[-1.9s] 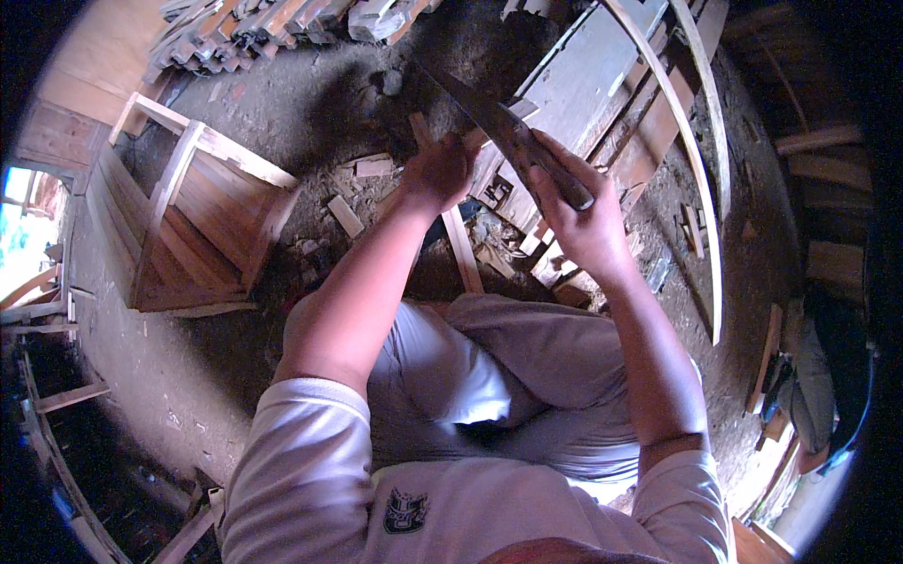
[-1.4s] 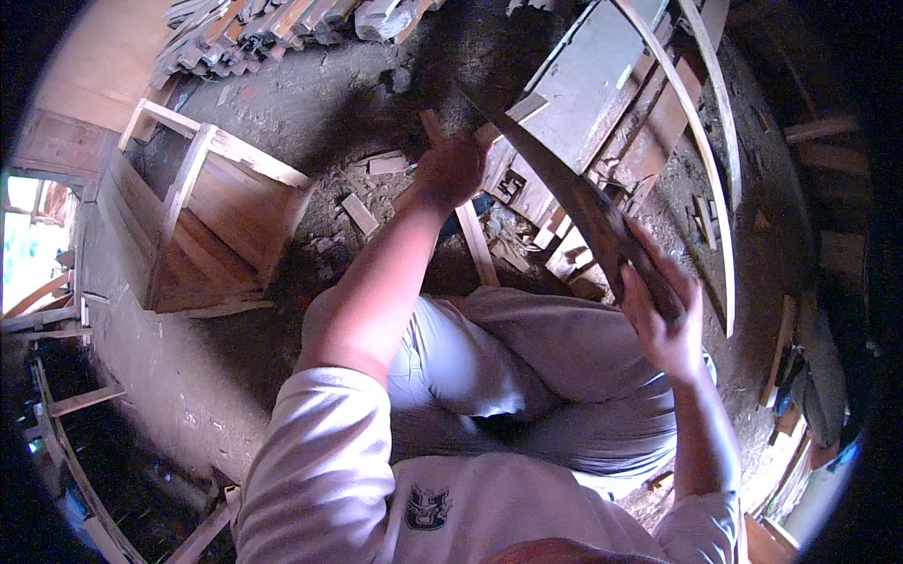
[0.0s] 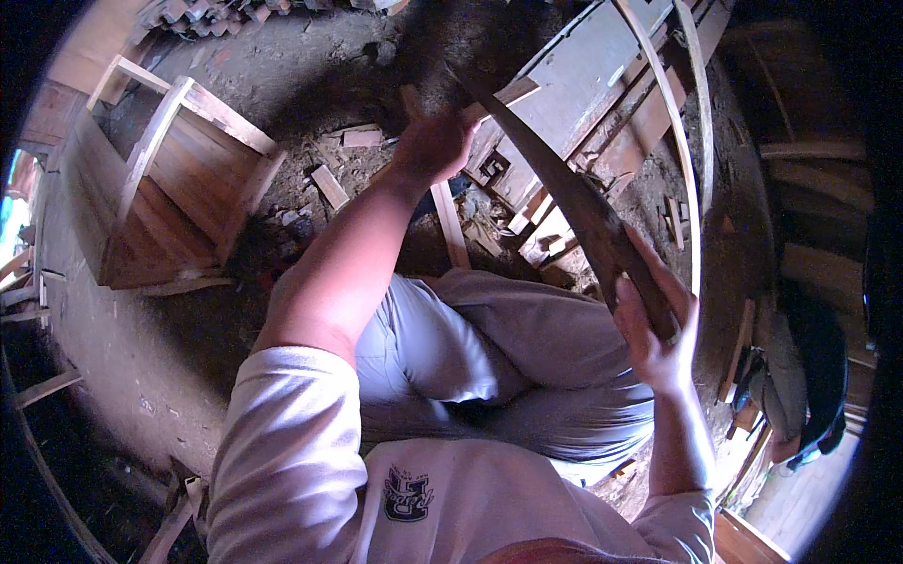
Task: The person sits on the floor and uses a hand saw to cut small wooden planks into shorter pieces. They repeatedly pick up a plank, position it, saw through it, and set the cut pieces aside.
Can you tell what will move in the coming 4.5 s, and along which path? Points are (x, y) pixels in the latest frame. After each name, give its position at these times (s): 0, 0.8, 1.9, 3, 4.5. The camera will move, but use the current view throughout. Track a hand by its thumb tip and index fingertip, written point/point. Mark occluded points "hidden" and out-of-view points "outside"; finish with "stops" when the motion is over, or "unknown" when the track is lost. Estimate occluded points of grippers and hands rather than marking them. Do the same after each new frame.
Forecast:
hand saw: (567, 190) (565, 199) (519, 124) (539, 163) (514, 120)
right hand: (622, 282)/(628, 234) (619, 299)/(628, 248) (559, 179)/(562, 144) (589, 236)/(593, 188) (531, 192)/(538, 148)

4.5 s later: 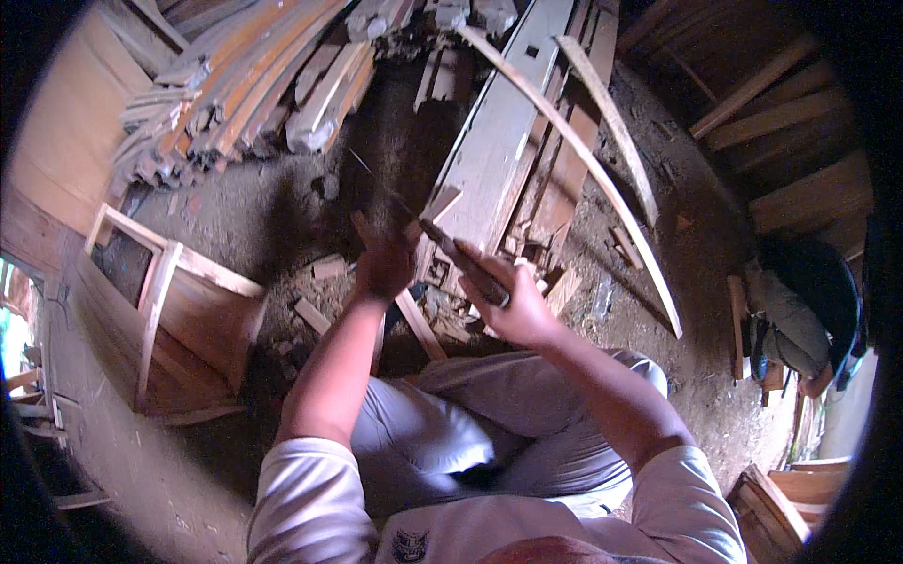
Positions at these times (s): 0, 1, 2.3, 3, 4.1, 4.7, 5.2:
hand saw: (430, 230) (494, 269) (495, 295) (486, 301) (479, 282) (466, 253) (437, 250)
short pale wooden plank: (412, 233) (401, 230) (410, 233) (393, 261) stops
left hand: (411, 243)/(401, 225) (403, 240)/(387, 242) (404, 242)/(393, 235) (406, 221)/(405, 238) (413, 230)/(407, 227) (409, 231)/(405, 232) (414, 233)/(408, 239)
right hand: (461, 284)/(457, 246) (547, 329)/(534, 282) (555, 373)/(554, 329) (541, 383)/(537, 331) (540, 351)/(534, 302) (509, 293)/(503, 254) (484, 293)/(479, 254)

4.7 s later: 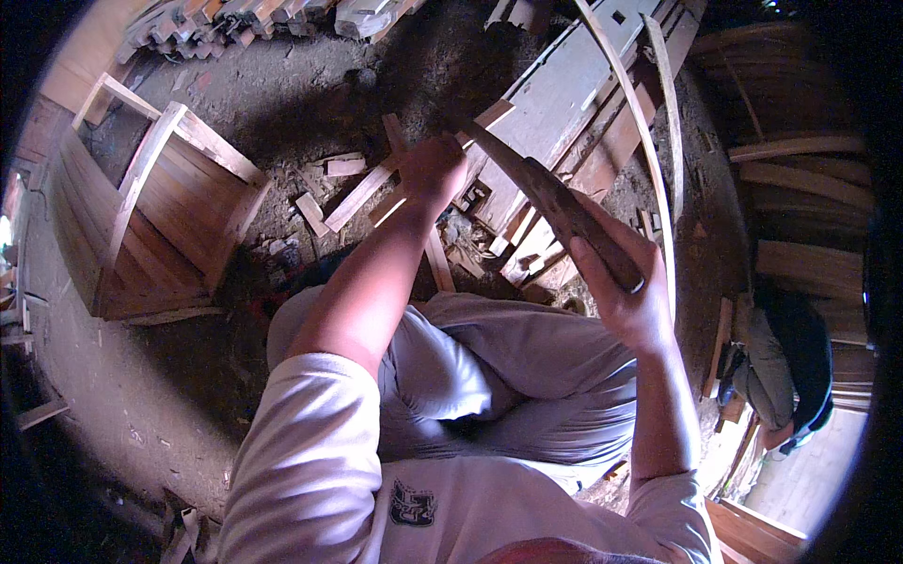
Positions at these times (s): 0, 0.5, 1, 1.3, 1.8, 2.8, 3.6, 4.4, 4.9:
hand saw: (543, 186) (503, 173) (496, 177) (522, 190) (525, 175) (502, 168) (478, 135) (510, 178) (527, 189)
left hand: (450, 147)/(444, 147) (456, 150)/(447, 155) (452, 140)/(446, 146) (456, 143)/(450, 150) (450, 135)/(443, 142) (453, 137)/(446, 140) (464, 129)/(453, 135) (460, 136)/(453, 143) (459, 142)/(453, 150)
right hand: (580, 243)/(581, 201) (550, 235)/(554, 192) (547, 239)/(553, 193) (575, 258)/(581, 208) (569, 229)/(567, 183) (529, 214)/(535, 176) (506, 175)/(511, 141) (559, 234)/(561, 190) (574, 245)/(575, 203)

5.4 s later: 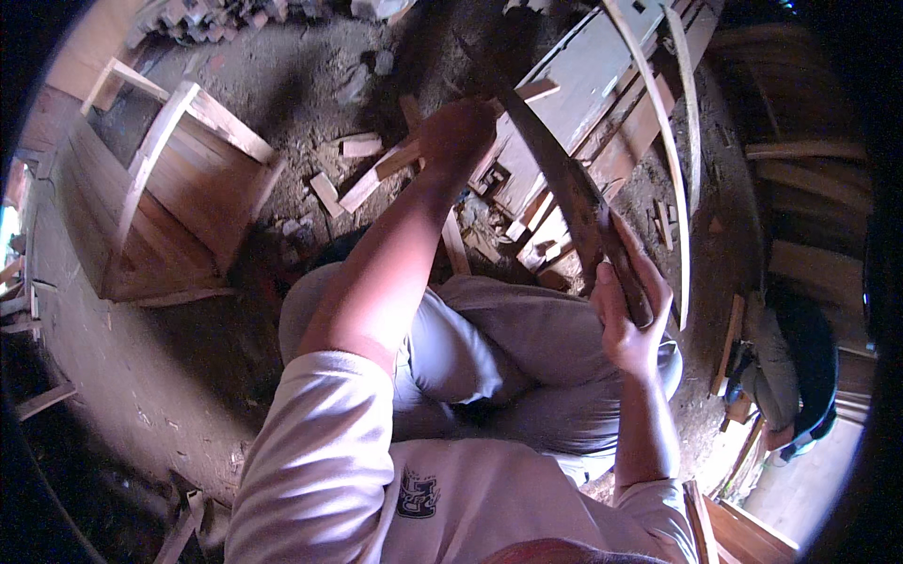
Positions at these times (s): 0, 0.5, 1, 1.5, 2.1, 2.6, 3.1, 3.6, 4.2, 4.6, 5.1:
hand saw: (562, 176) (554, 193) (591, 222) (557, 248) stops
short pale wooden plank: (437, 141) (433, 125) (434, 148) (463, 151) (473, 174) (489, 173) (462, 179) (468, 128) (446, 126) (556, 125) (577, 117)
short pale wooden plank: (370, 182) (370, 182) (370, 182) (370, 182) (370, 182) (370, 182) (370, 182) (370, 182) (370, 182) (370, 182) (357, 147)
small wooden offcut: hidden hidden hidden hidden hidden hidden hidden (575, 158) (474, 242) stops
left hand: (483, 111)/(475, 119) (448, 112)/(438, 137) (458, 89)/(465, 148) (538, 136)/(510, 145) (551, 167)/(519, 178) (557, 166)/(527, 176) (528, 173)/(506, 178) (503, 105)/(481, 138) (421, 49)/(435, 50) (417, 76)/(414, 83) (352, 141)/(345, 139)
right hand: (602, 271)/(614, 226) (607, 327)/(624, 264) (566, 358)/(566, 320) (578, 245)/(603, 189) (567, 177)/(584, 176) (578, 193)/(587, 174) (563, 187)/(570, 182) (596, 162)/(606, 162) (542, 192)/(547, 165) (560, 186)/(548, 182) (567, 175)/(562, 169)

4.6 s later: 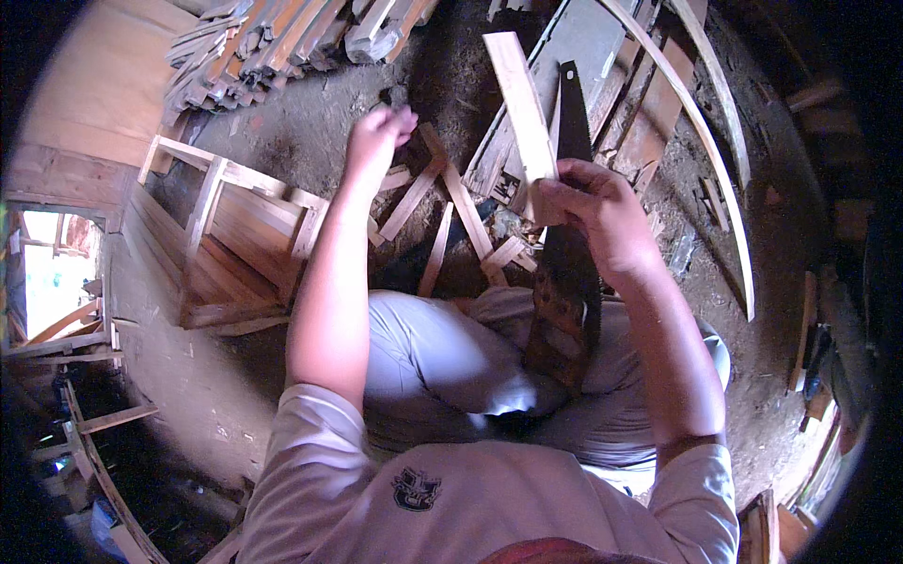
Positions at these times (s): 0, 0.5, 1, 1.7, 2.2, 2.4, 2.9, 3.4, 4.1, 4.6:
short pale wooden plank: (523, 124) (567, 109) (513, 127) (498, 134) (505, 117) (503, 127) (506, 134) (507, 135) (483, 139) (506, 138)
short pale wooden plank: (411, 199) (386, 183) (488, 122) (484, 141) (487, 117) (489, 125) (491, 126) (497, 132) (469, 139) (500, 140)
left hand: (408, 110)/(411, 116) (381, 178)/(376, 177) (480, 126)/(490, 114) (479, 127)/(499, 122) (499, 126)/(509, 125) (501, 128)/(508, 127) (498, 126)/(506, 131) (501, 128)/(509, 131) (476, 141)/(483, 135) (491, 132)/(482, 118)
right hand: (541, 186)/(533, 184) (548, 172)/(544, 167) (523, 191)/(524, 159) (518, 198)/(527, 170) (519, 200)/(524, 170) (516, 202)/(522, 171) (517, 202)/(517, 179) (518, 204)/(516, 190) (522, 217)/(546, 174) (572, 207)/(572, 192)

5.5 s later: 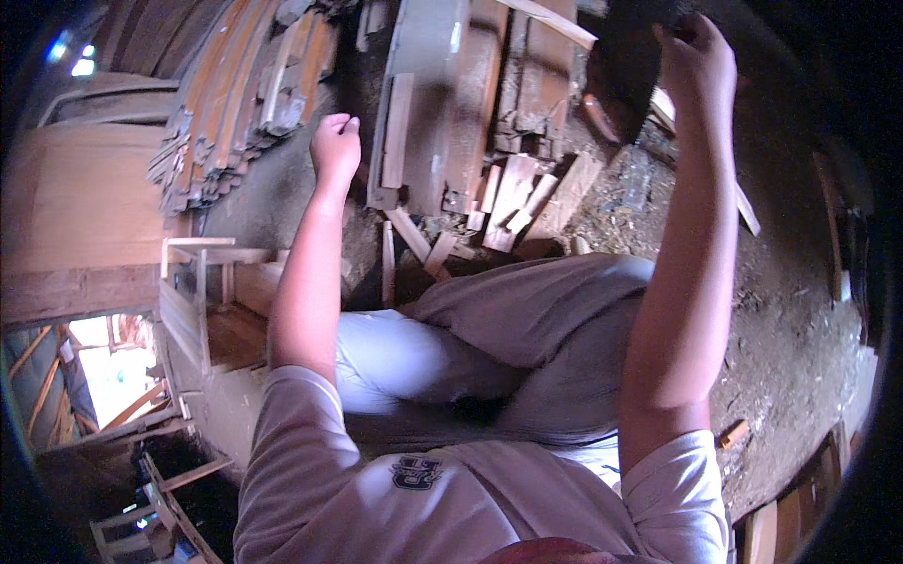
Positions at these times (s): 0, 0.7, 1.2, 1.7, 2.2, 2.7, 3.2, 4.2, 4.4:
hand saw: (632, 49) (624, 54) (640, 31) (632, 35) (585, 43) (517, 98) (535, 119) (478, 116) (478, 116)
short pale wooden plank: (398, 130) (398, 130) (398, 130) (398, 130) (398, 130) (398, 130) (398, 130) (396, 120) (363, 116)
long narrow wooden plank: (409, 233) (409, 233) (402, 212) (341, 211) (303, 224) (279, 220) (250, 194) stops
left hand: (354, 119)/(348, 119) (426, 232)/(423, 240) (443, 224)/(422, 224) (350, 192)/(353, 196) (304, 192)/(313, 191) (295, 188)/(311, 181) (315, 160)/(332, 157) (321, 155)/(337, 150) (307, 157)/(318, 146)
right hand: (663, 27)/(675, 28) (652, 38)/(659, 29) (662, 38)/(665, 33) (657, 49)/(664, 44) (610, 65)/(614, 57) (540, 91)/(545, 89) (547, 106)/(563, 98) (414, 167)/(405, 138) (394, 181)/(376, 150)

